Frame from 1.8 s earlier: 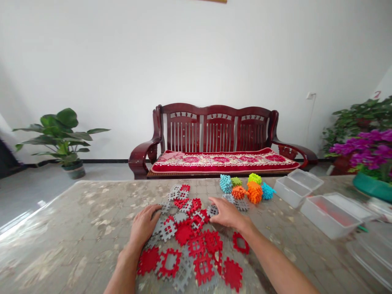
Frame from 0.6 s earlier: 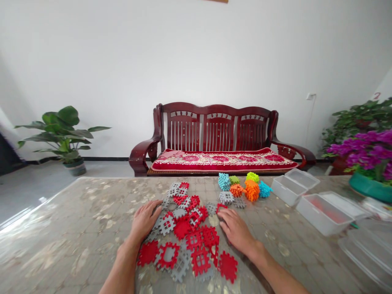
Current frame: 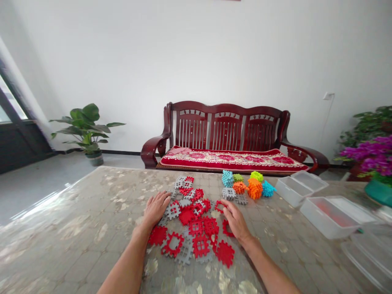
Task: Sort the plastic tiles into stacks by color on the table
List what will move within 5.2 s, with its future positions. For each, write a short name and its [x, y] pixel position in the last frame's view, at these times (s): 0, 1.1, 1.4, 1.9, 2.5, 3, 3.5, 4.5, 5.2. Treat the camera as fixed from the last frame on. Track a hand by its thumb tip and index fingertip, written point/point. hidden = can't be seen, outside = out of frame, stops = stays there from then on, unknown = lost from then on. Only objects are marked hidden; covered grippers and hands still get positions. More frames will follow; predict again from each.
bunch of red and gray tiles: [185, 185] [194, 191] [198, 193] [203, 191] stops
red frame tile: [220, 207] [221, 206] [220, 206] [228, 213] [227, 217] [228, 217] stops
right hand: [224, 208]/[220, 201] [225, 206]/[220, 204] [226, 206]/[220, 205] [230, 205]/[225, 203] [228, 206]/[223, 206] [230, 205]/[225, 205] [232, 208]/[226, 205] [210, 250]/[211, 217] [208, 210]/[199, 211]

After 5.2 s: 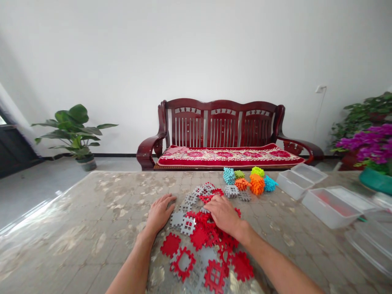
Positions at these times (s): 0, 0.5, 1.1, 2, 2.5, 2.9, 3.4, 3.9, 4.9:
gray window tile: hidden [220, 204] [221, 207] [231, 188] stops
right hand: [212, 210]/[203, 212] [230, 208]/[219, 201] [226, 217]/[218, 199] [236, 196]/[226, 180] [232, 198]/[224, 181] [246, 197]/[238, 181] [250, 201]/[242, 186] [250, 201]/[248, 191] [252, 199]/[242, 185]

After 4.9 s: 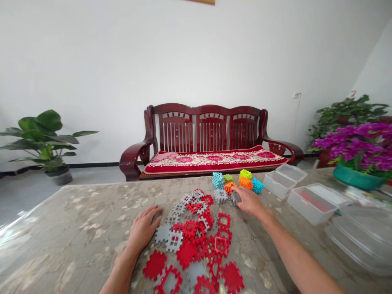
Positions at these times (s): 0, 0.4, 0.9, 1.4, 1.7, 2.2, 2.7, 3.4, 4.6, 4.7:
gray window tile: hidden [198, 195] [198, 195] [198, 195] [201, 195] [201, 206] [213, 194] [220, 193] stops
right hand: [241, 203]/[231, 190] [237, 205]/[235, 191] [216, 196]/[210, 191] [203, 195]/[195, 194] [204, 196]/[196, 190] [201, 215]/[197, 201] [213, 201]/[208, 189] [224, 200]/[217, 185] [223, 201]/[212, 186] [223, 202]/[212, 186]

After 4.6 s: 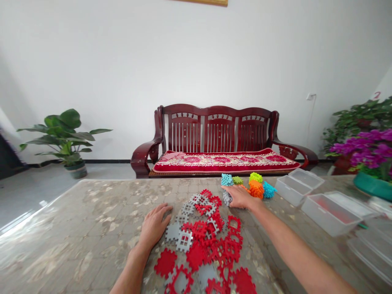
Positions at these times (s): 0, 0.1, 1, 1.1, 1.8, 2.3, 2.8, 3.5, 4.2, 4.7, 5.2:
gray window tile: [197, 199] [197, 199] [197, 198] [200, 197] [210, 204] [231, 193] [228, 193] [227, 194] [226, 195] [230, 194] [230, 194]
right hand: [233, 204]/[221, 187] [233, 204]/[221, 188] [198, 202]/[195, 193] [201, 203]/[198, 189] [214, 212]/[205, 195] [237, 198]/[227, 182] [225, 197]/[230, 184] [228, 196]/[229, 185] [226, 197]/[227, 184] [213, 214]/[206, 201] [214, 214]/[204, 203]

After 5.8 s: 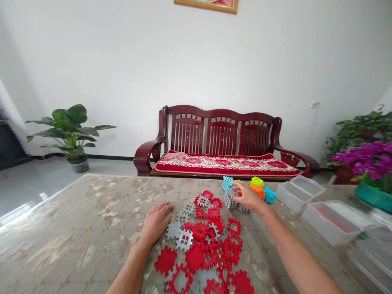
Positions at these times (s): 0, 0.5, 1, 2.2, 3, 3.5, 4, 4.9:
right hand: [236, 197]/[231, 183] [236, 202]/[226, 185] [236, 203]/[223, 185] [266, 211]/[264, 205] [260, 187]/[261, 182] [252, 188]/[253, 183] [253, 190]/[256, 186] [251, 196]/[247, 192]

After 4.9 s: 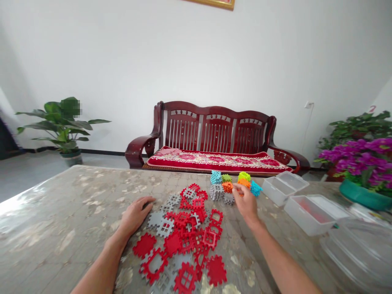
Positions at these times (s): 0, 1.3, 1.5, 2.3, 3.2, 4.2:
right hand: [234, 189]/[233, 185] [226, 213]/[222, 211] [230, 212]/[227, 208] [226, 200]/[232, 193] [221, 203]/[218, 197] [195, 192]/[197, 182]

